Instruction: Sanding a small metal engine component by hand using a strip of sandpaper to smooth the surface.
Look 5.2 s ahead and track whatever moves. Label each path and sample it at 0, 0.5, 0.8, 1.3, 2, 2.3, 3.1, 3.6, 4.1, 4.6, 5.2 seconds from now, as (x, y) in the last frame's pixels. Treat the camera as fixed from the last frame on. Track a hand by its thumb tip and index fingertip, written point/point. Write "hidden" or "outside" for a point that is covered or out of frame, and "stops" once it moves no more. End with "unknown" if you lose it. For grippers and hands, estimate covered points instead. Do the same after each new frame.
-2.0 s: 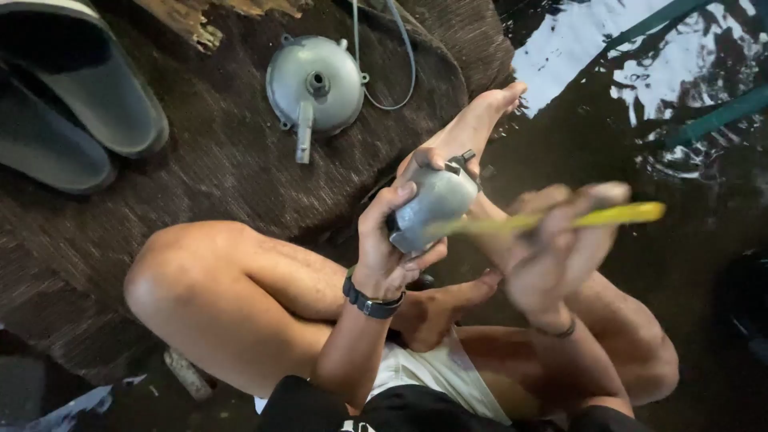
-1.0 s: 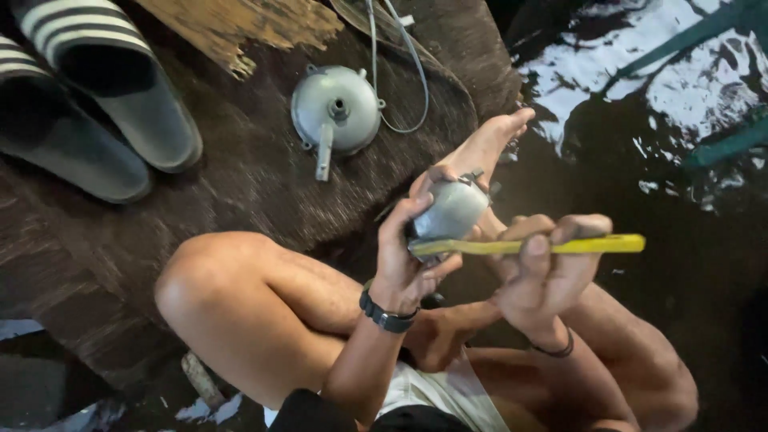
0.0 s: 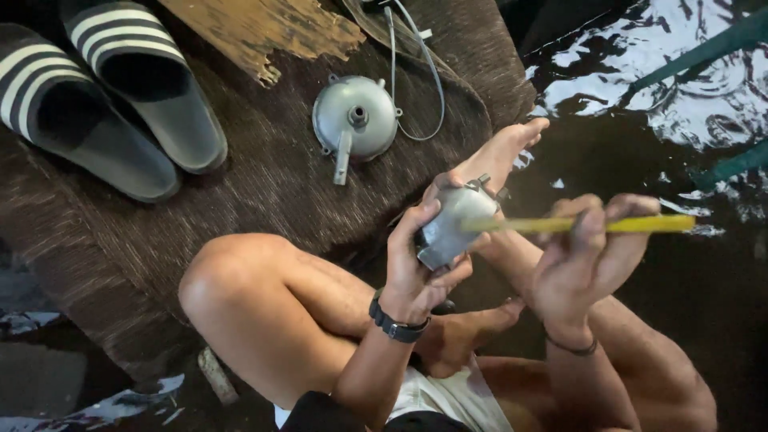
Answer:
small domed silver metal engine part: (456, 223) (459, 227) (460, 229) (460, 229) (455, 222) (453, 222) (462, 231) (469, 238) (463, 237) (469, 241) (474, 244)
yellow toothbrush: (576, 224) (585, 232) (572, 241) (577, 233) (531, 249) (520, 256) (539, 265) (554, 258) (582, 244) (565, 259) (585, 259)
left hand: (429, 205)/(454, 192) (435, 209)/(459, 193) (438, 211)/(458, 189) (434, 209)/(458, 192) (433, 193)/(452, 184) (433, 193)/(448, 192) (438, 213)/(458, 192) (448, 218)/(470, 199) (442, 216)/(461, 195) (450, 220)/(469, 199) (456, 225)/(475, 201)
right hand: (596, 210)/(618, 199) (605, 218)/(628, 199) (588, 223)/(604, 229) (593, 221)/(611, 211) (546, 240)/(553, 239) (530, 245)/(535, 248) (545, 254)/(564, 255) (555, 248)/(579, 248) (600, 228)/(613, 221) (576, 247)/(588, 252) (603, 246)/(623, 233)

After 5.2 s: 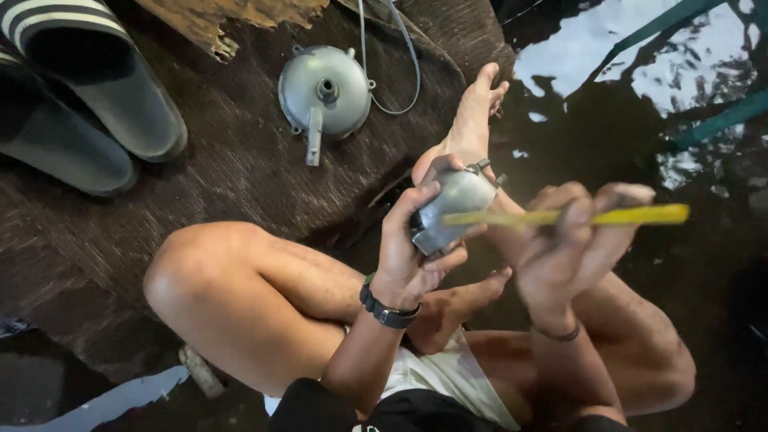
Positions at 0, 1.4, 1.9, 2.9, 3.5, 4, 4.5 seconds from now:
small domed silver metal engine part: (452, 210) (478, 314) (479, 330) (476, 343) (475, 346) stops
yellow toothbrush: (566, 217) (619, 314) (634, 341) (628, 342) (657, 386) (664, 387) (635, 357)
left hand: (432, 192)/(451, 164) (458, 297)/(475, 261) (464, 313)/(474, 273) (459, 326)/(475, 291) (458, 327)/(472, 293) stops
right hand: (585, 202)/(604, 188) (655, 310)/(651, 288) (677, 345)/(645, 310) (668, 345)/(650, 310) (715, 400)/(663, 338) (726, 394)/(674, 347) (647, 344)/(697, 337)

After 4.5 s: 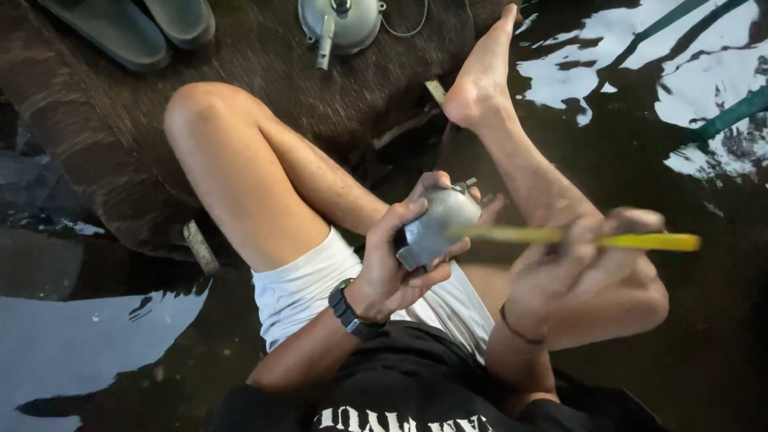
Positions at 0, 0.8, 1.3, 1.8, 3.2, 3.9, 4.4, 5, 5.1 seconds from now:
small domed silver metal engine part: (437, 226) (436, 227) (435, 224) (434, 225) (435, 228) (439, 240) stops
yellow toothbrush: (575, 238) (557, 255) (525, 267) (531, 261) (527, 256) (580, 227) (578, 226) (571, 239) (534, 262)
left hand: (421, 205)/(439, 181) (421, 207)/(441, 183) (414, 201)/(438, 177) (414, 203)/(436, 177) (414, 199)/(441, 185) (428, 216)/(453, 199) (431, 217)/(453, 203) (430, 224)/(453, 207) (433, 210)/(458, 194)
right hand: (586, 227)/(625, 210) (562, 240)/(604, 224) (535, 248)/(554, 254) (542, 244)/(563, 233) (534, 242)/(547, 244) (600, 214)/(617, 196) (599, 216)/(601, 199) (613, 222)/(579, 222) (539, 244)/(564, 247)

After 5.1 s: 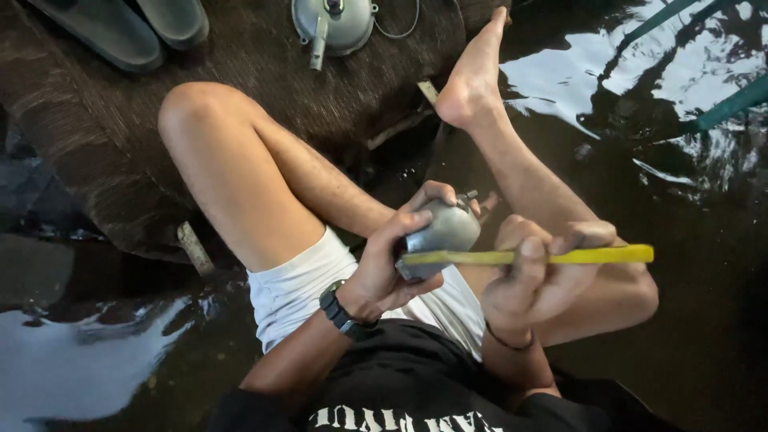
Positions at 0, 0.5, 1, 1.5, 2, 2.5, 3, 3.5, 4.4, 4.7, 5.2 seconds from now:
yellow toothbrush: (528, 258) (531, 258) (540, 253) (545, 250) (566, 240) (563, 233) (554, 238) (546, 248) (556, 251) (527, 266) (553, 251)
left hand: (428, 208)/(453, 192) (427, 218)/(453, 203) (425, 222)/(448, 205) (422, 212)/(448, 207) (429, 224)/(456, 221) (421, 213)/(453, 213) (426, 218)/(454, 215) (426, 218)/(454, 212) (423, 219)/(451, 214) (416, 213)/(442, 206) (417, 215)/(445, 210)
right hand: (532, 240)/(557, 242) (539, 238)/(563, 246) (547, 238)/(570, 232) (564, 233)/(573, 219) (604, 220)/(587, 203) (589, 213)/(587, 214) (579, 216)/(563, 230) (553, 231)/(587, 215) (571, 239)/(593, 228) (539, 249)/(545, 243) (560, 235)/(590, 228)

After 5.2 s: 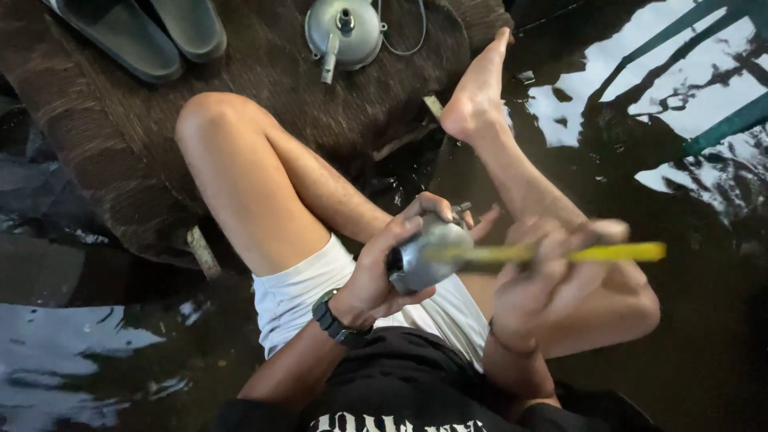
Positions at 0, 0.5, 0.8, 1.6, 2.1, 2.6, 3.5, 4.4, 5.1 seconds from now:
small domed silver metal engine part: (428, 253) (425, 251) (425, 248) (421, 246) (419, 247) (421, 244) (418, 240) stops
yellow toothbrush: (545, 253) (558, 243) (534, 261) (528, 270) (539, 259) (556, 241) (538, 256) (521, 268) (558, 242)
left hand: (418, 220)/(444, 216) (413, 220)/(442, 214) (413, 215)/(439, 207) (403, 211)/(431, 204) (403, 217)/(428, 205) (403, 202)/(433, 193) (400, 213)/(424, 198) (397, 199)/(427, 191) (397, 202)/(424, 191)
right hand: (551, 238)/(578, 231) (579, 230)/(586, 210) (545, 243)/(571, 229) (531, 258)/(520, 270) (544, 239)/(588, 225) (572, 232)/(570, 215) (544, 236)/(567, 235) (533, 256)/(575, 237) (580, 238)/(610, 203)

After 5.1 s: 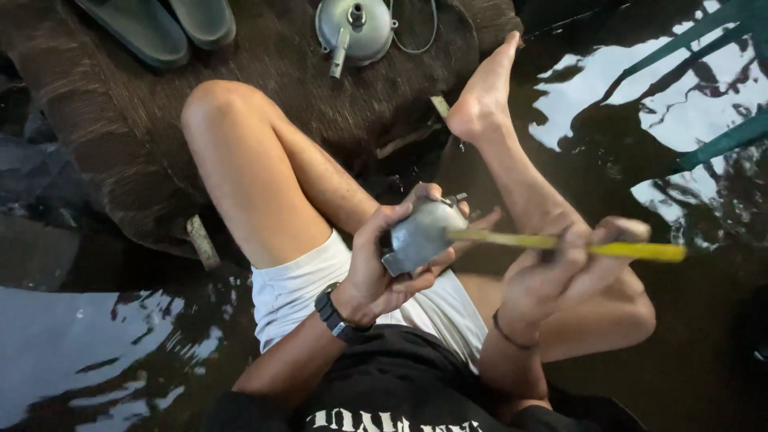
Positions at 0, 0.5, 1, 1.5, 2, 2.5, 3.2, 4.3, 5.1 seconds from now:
yellow toothbrush: (565, 245) (565, 246) (551, 254) (522, 265) (522, 269) (545, 256) (552, 254) (561, 247) (561, 246)
left hand: (407, 197)/(434, 188) (408, 211)/(431, 193) (409, 212)/(431, 192) (410, 208)/(433, 189) (406, 207)/(430, 189) (393, 219)/(426, 195) (408, 206)/(432, 189) stops
right hand: (587, 242)/(619, 209) (589, 240)/(593, 223) (561, 245)/(593, 225) (531, 249)/(538, 241) (530, 254)/(542, 260) (558, 240)/(577, 231) (562, 237)/(574, 241) (586, 236)/(580, 233) (579, 242)/(626, 207)

